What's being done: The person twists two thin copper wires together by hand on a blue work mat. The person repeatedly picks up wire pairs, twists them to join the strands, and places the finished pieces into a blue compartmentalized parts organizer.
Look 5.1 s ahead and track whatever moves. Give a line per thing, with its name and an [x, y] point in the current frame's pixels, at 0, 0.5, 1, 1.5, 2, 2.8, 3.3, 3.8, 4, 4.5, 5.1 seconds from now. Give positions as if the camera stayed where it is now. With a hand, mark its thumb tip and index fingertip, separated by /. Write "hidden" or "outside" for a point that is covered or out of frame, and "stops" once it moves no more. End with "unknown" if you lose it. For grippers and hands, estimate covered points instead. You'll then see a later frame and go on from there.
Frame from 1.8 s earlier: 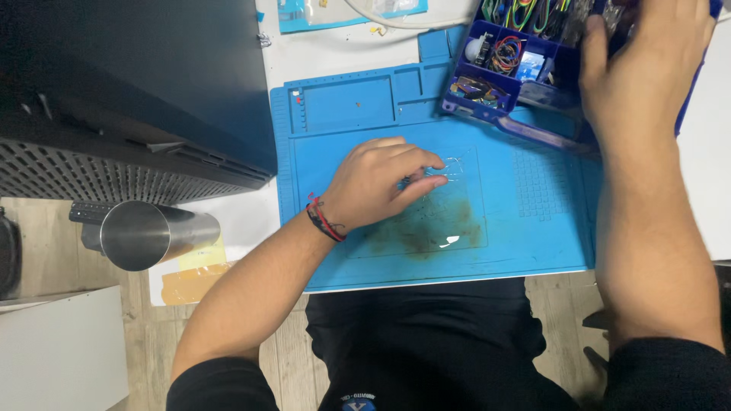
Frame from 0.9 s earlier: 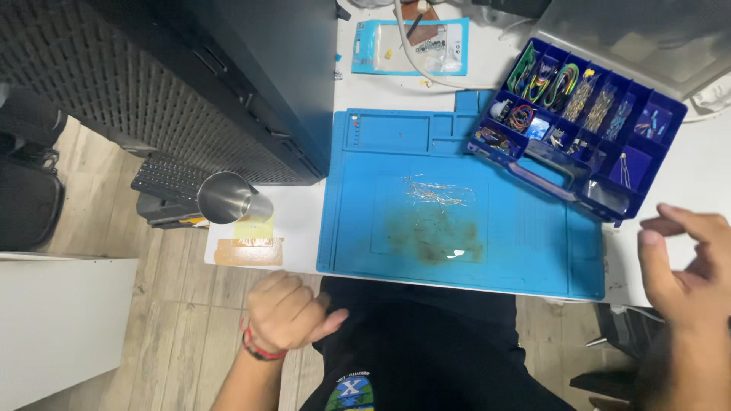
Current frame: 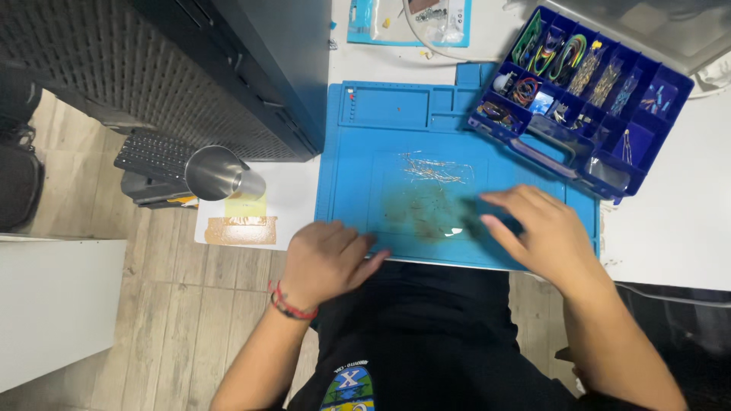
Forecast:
thin wire-lead resistor: hidden hidden [431, 158] [444, 152] [441, 144] [446, 146] [442, 149] [450, 134] [446, 140] stops
left hand: [388, 254]/[367, 245] [403, 163]/[409, 156] [419, 160]/[415, 158] [436, 147]/[438, 147] [436, 147]/[441, 142] [443, 147]/[450, 142] [439, 149]/[439, 152] [435, 140]/[437, 139] [436, 141]/[442, 139] stops
right hand: [488, 221]/[487, 203] [434, 181]/[442, 168] [441, 160]/[443, 157] [449, 148]/[449, 139] [444, 148]/[445, 144] [450, 143]/[446, 144] [449, 145]/[446, 149] [465, 133]/[465, 132] [453, 145]/[453, 134] stops

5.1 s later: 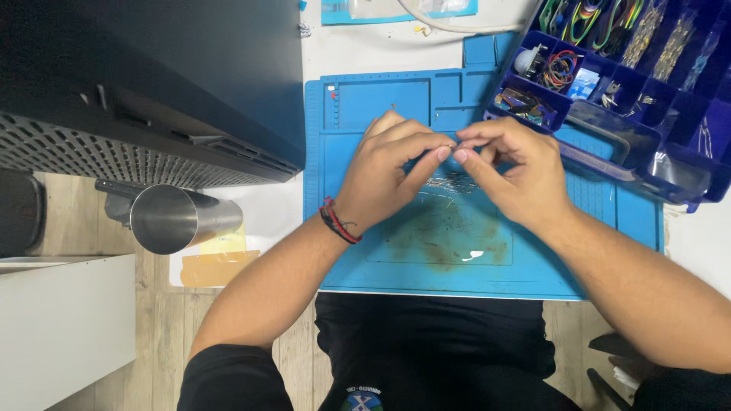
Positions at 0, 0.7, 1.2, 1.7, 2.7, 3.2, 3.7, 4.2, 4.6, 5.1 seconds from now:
left hand: [445, 150]/[456, 145] [442, 155]/[452, 148] [445, 152]/[451, 147] [442, 154]/[449, 155] [444, 150]/[451, 151] [444, 152]/[447, 153] stops
right hand: [462, 151]/[462, 135] [462, 148]/[461, 145] [461, 147]/[461, 144] [462, 146]/[458, 149] [461, 147]/[461, 138] [460, 147]/[460, 141] [465, 146]/[465, 143] outside [664, 32]/[665, 31] [519, 118]/[565, 155]

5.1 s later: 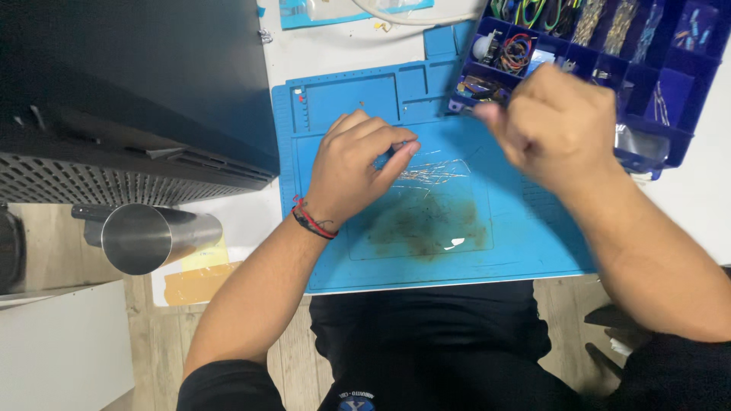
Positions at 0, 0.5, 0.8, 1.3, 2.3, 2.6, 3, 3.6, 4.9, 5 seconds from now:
thin wire-lead resistor: [427, 152] [427, 152] [427, 152] [427, 152] [418, 151] [441, 138] hidden hidden hidden hidden
left hand: [414, 145]/[412, 145] [398, 152]/[398, 153] [369, 139]/[381, 142] [369, 141]/[384, 146] [411, 154]/[411, 154] [405, 139]/[410, 132] [409, 142]/[408, 137] [405, 151]/[400, 141] [368, 165]/[367, 170] [376, 168]/[375, 172]
right hand: [480, 102]/[527, 135] [439, 152]/[442, 154] [424, 154]/[440, 164] [420, 148]/[433, 156] [426, 145]/[441, 149] [449, 132]/[468, 140] [631, 19]/[642, 32] outside/[699, 46] [445, 167]/[448, 156] [437, 169]/[435, 152]

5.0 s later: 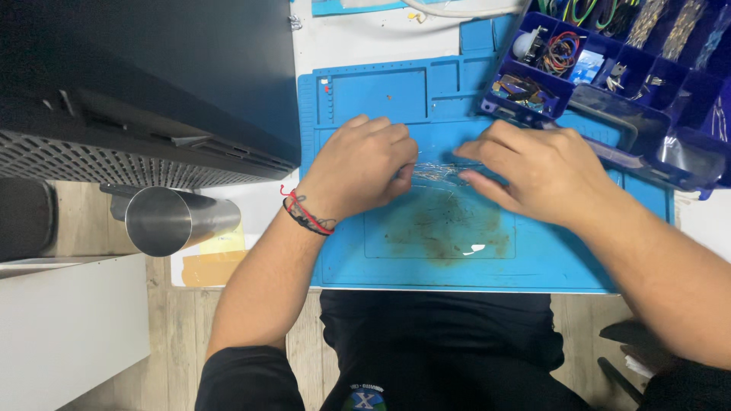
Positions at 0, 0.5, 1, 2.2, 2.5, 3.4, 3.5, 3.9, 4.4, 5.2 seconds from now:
thin wire-lead resistor pair: hidden [444, 168] [456, 171] [462, 166] [461, 168] [459, 155] [462, 157] [460, 167] [461, 174] [461, 174]
left hand: [401, 165]/[400, 169] [428, 172]/[421, 172] [448, 171]/[441, 169] [453, 171]/[452, 165] [451, 168]/[450, 164] [447, 158]/[444, 159] [450, 160]/[447, 162] [457, 168]/[455, 165] [453, 167]/[454, 155] [456, 166]/[458, 157]
right hand: [465, 171]/[464, 152] [460, 165]/[471, 168] [464, 165]/[471, 169] [468, 158]/[467, 161] [466, 161]/[465, 164] [501, 144]/[509, 138] [489, 149]/[497, 138] [459, 180]/[465, 153] [455, 178]/[464, 165] [462, 175]/[472, 178]

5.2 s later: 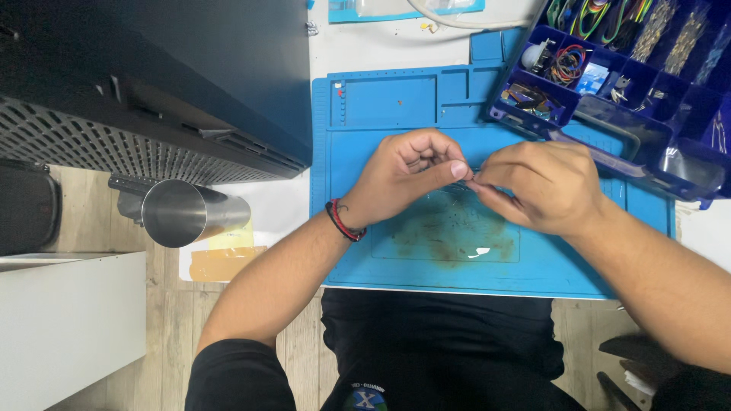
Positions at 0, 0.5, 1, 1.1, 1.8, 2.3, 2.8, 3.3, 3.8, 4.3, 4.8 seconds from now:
thin wire-lead resistor pair: [471, 177] [474, 177] [480, 155] [512, 123] hidden hidden hidden hidden hidden hidden hidden
left hand: [466, 169]/[469, 161] [460, 165]/[462, 164] [445, 144]/[450, 146] [434, 134]/[436, 134] [434, 130]/[439, 125] [405, 153]/[392, 151] [397, 162]/[389, 173] [421, 159]/[421, 161] [433, 157]/[424, 160] [435, 160]/[424, 160] [426, 165]/[428, 164]
right hand: [472, 178]/[480, 182] [478, 176]/[490, 176] [501, 162]/[519, 169] [528, 136]/[546, 146] [674, 41]/[669, 42] [600, 77]/[596, 73] [529, 128]/[531, 130] [476, 171]/[468, 161] [477, 165]/[488, 175] [502, 152]/[510, 152] outside

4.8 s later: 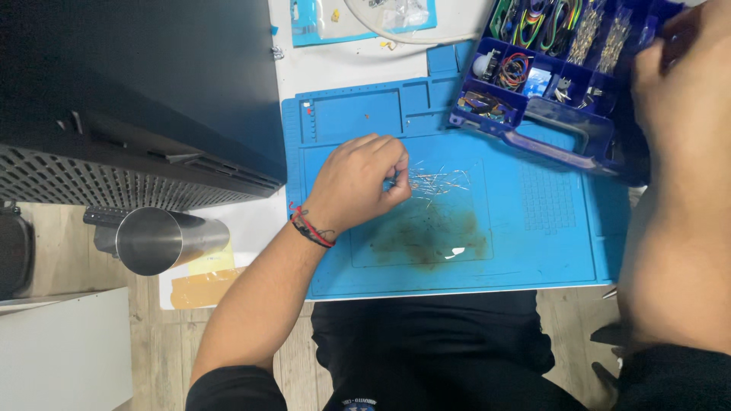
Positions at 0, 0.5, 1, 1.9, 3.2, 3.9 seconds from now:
thin wire-lead resistor: hidden [423, 174] [428, 172] [496, 129] hidden hidden
left hand: [393, 173]/[395, 172] [420, 165]/[416, 170] [424, 172]/[426, 176] [416, 160]/[425, 155] [400, 191]/[398, 181] [401, 190]/[395, 187]
right hand: [662, 47]/[670, 29] [490, 134]/[500, 112] [424, 192]/[431, 138] [477, 138]/[523, 78] [456, 157]/[445, 138] [422, 200]/[427, 184]

